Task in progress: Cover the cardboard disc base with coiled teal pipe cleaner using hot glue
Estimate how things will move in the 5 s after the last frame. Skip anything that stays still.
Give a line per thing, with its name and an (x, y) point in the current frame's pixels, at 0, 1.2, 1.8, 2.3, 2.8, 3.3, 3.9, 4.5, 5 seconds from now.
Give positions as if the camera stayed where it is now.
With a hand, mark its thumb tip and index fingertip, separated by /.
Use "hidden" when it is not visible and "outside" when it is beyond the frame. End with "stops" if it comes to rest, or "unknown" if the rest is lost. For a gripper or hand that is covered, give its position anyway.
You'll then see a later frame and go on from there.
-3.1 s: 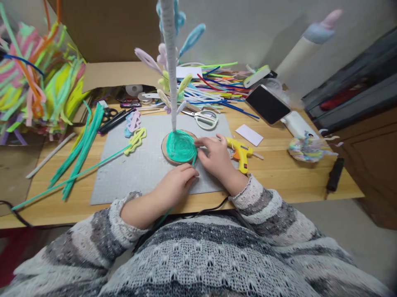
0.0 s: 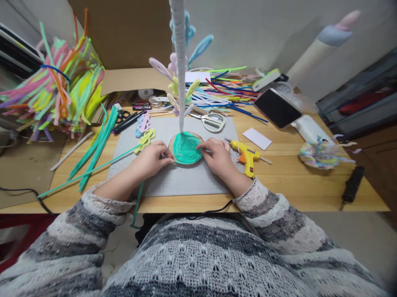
left hand: (175, 160)/(170, 161) (177, 156)/(177, 135) (177, 156)/(178, 136) (177, 157)/(177, 136) (177, 157)/(177, 135) (175, 156)/(176, 135) (175, 155)/(176, 135) (176, 155)/(178, 135) (179, 162)/(172, 141)
right hand: (204, 151)/(196, 150) (215, 168)/(198, 152) (210, 175)/(194, 153) (200, 180)/(179, 163) (203, 177)/(187, 151) (194, 176)/(175, 161) (192, 178)/(173, 162) (208, 180)/(206, 150) (204, 160)/(206, 134)

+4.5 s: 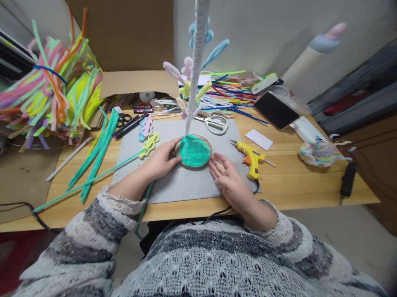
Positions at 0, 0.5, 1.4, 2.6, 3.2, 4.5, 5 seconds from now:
teal pipe cleaner: (149, 191) (155, 198) (153, 202) (193, 169) (200, 163) (197, 172) (202, 167)
yellow hot glue gun: (252, 156) (252, 156) (252, 156) (252, 156) (252, 156) (253, 155) (261, 147)
left hand: (183, 159)/(184, 138) (186, 165)/(178, 144) (183, 167)/(180, 150) (185, 173)/(185, 157) (194, 169)/(204, 165) (193, 178)/(199, 170) (192, 178)/(197, 172)
right hand: (217, 182)/(213, 152) (212, 163)/(212, 136) (199, 161)/(204, 138) (207, 180)/(204, 161) (220, 176)/(203, 163) (248, 159)/(254, 170) (253, 159)/(257, 156)

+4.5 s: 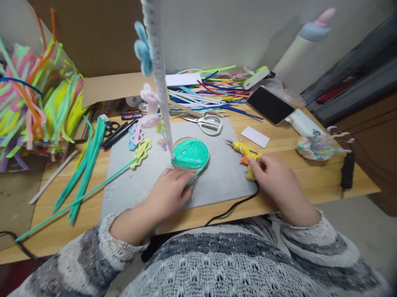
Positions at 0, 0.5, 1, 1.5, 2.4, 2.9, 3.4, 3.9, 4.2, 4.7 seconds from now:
yellow hot glue gun: (250, 155) (258, 147) (242, 160) (229, 163) (221, 161) (212, 161) (200, 159) (195, 156) (193, 157) (238, 143)
left hand: (190, 186)/(195, 176) (188, 185)/(193, 178) (189, 183)/(195, 176) (191, 182)/(197, 177) (188, 183)/(190, 183) (189, 183)/(189, 184) (189, 184)/(188, 185) (188, 185)/(187, 187) (188, 185)/(187, 188) (185, 180)/(193, 174)
right hand: (246, 161)/(253, 170) (251, 161)/(254, 156) (238, 173)/(232, 171) (222, 171)/(224, 173) (214, 170)/(219, 173) (206, 171)/(209, 171) (195, 169)/(200, 170) (190, 167)/(201, 169) (187, 167)/(194, 167) (236, 148)/(232, 150)

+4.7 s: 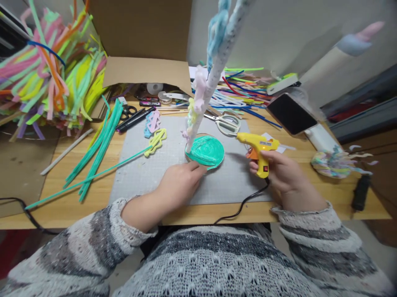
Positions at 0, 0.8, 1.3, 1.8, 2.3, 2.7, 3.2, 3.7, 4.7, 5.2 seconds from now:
teal pipe cleaner: (209, 168) (163, 213) (162, 210) (145, 199) (144, 216) (146, 213) (146, 214) (149, 218) stops
left hand: (198, 175)/(207, 170) (196, 168)/(196, 172) (193, 169)/(197, 170) (186, 162)/(181, 162) (187, 157)/(182, 157) (187, 156)/(182, 154) (189, 156)/(189, 147) (187, 155)/(192, 141) (191, 158)/(192, 142) (193, 158)/(193, 143)
right hand: (257, 151)/(251, 152) (212, 162)/(205, 157) (211, 165)/(203, 160) (211, 164)/(203, 160) (211, 164)/(204, 161) (211, 165)/(204, 161) (211, 164)/(204, 161) (209, 177)/(194, 165) (225, 170)/(212, 167) (214, 174)/(202, 173)

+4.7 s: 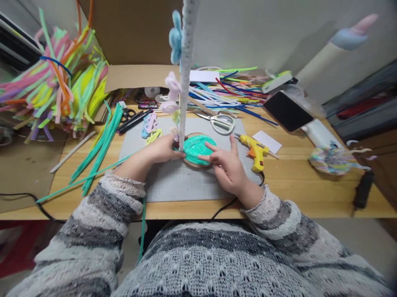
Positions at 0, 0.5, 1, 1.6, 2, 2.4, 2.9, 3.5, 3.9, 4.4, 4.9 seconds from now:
teal pipe cleaner: (144, 211) (143, 211) (145, 212) (145, 212) (145, 211) (144, 212) (148, 213) (146, 218) (145, 224) (143, 232) (198, 164)
right hand: (215, 167)/(202, 164) (206, 171)/(195, 170) (214, 157)/(207, 153) (206, 161)/(200, 153) (203, 162)/(200, 153) (205, 158)/(203, 151) (223, 143)/(219, 144) (225, 142)/(220, 140) (221, 147)/(220, 139) (217, 158)/(212, 148) (210, 160)/(207, 161)

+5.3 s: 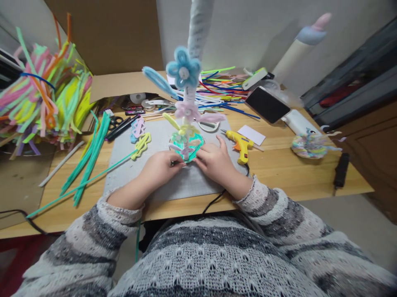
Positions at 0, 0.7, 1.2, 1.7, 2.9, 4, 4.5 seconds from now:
round disc base with teal coil and white flower stem: (187, 145) (187, 145) (187, 145) (187, 145) (186, 146) (190, 147) (195, 147)
teal pipe cleaner: (188, 162) (187, 162) (138, 232) (139, 228) (138, 229) (137, 236) (162, 198)
yellow hot glue gun: (241, 144) (241, 144) (241, 144) (241, 144) (251, 143) (220, 162) (245, 156)
left hand: (183, 164)/(184, 166) (182, 165)/(182, 169) (178, 158)/(174, 160) (176, 157)/(173, 157) (178, 160)/(175, 162) (183, 169)/(184, 168) (180, 159)/(185, 144)
right hand: (195, 159)/(196, 161) (194, 158)/(197, 163) (194, 158)/(197, 162) (199, 158)/(198, 161) (253, 143)/(247, 156) (211, 169)/(211, 169) (235, 163)/(233, 161)

